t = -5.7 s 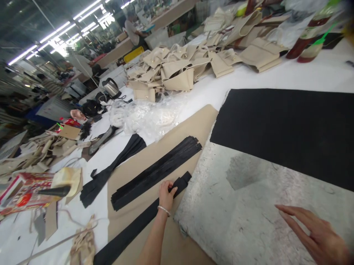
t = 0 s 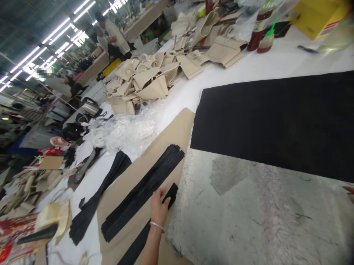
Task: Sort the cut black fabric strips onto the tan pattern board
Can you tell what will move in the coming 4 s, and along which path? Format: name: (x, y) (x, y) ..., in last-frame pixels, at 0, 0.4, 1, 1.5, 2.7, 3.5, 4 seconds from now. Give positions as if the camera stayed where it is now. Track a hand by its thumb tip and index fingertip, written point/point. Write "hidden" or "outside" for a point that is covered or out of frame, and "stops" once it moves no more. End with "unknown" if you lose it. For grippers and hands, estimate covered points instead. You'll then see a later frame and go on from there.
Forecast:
black fabric strip: (138, 244) (129, 253) (122, 260) (123, 258) outside outside (210, 235)
left hand: (167, 198)/(166, 192) (166, 204)/(162, 201) (159, 202)/(158, 201) (160, 200)/(160, 195) (134, 248)/(138, 244) outside (149, 249)/(151, 239)

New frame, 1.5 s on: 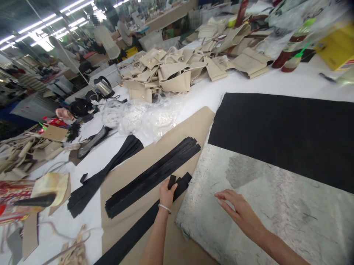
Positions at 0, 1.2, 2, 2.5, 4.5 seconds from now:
black fabric strip: (138, 229) (116, 258) (170, 232) (238, 215) (262, 218)
left hand: (176, 184)/(175, 180) (167, 214)/(167, 213) (166, 254)/(165, 247) (167, 223)/(168, 216) (176, 216)/(176, 204)
right hand: (220, 201)/(215, 199) (174, 208)/(178, 209) (189, 207)/(191, 208) (327, 213)/(329, 207) outside

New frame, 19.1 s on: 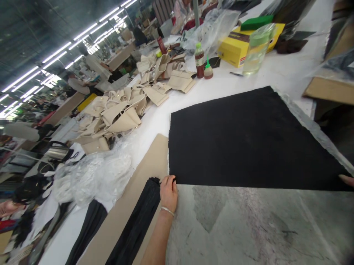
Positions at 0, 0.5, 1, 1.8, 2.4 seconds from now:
black fabric strip: (260, 183) (239, 183) stops
left hand: (175, 183)/(177, 177) (145, 239)/(143, 236) outside outside outside

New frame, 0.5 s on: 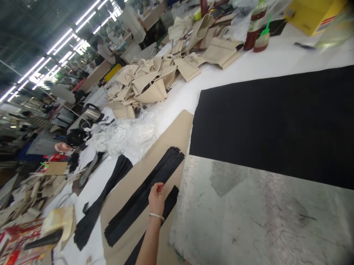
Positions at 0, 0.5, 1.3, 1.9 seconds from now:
black fabric strip: (141, 244) (130, 258) outside outside
left hand: (166, 186)/(164, 184) (163, 203)/(162, 204) (158, 213)/(157, 213) (151, 208)/(153, 209)

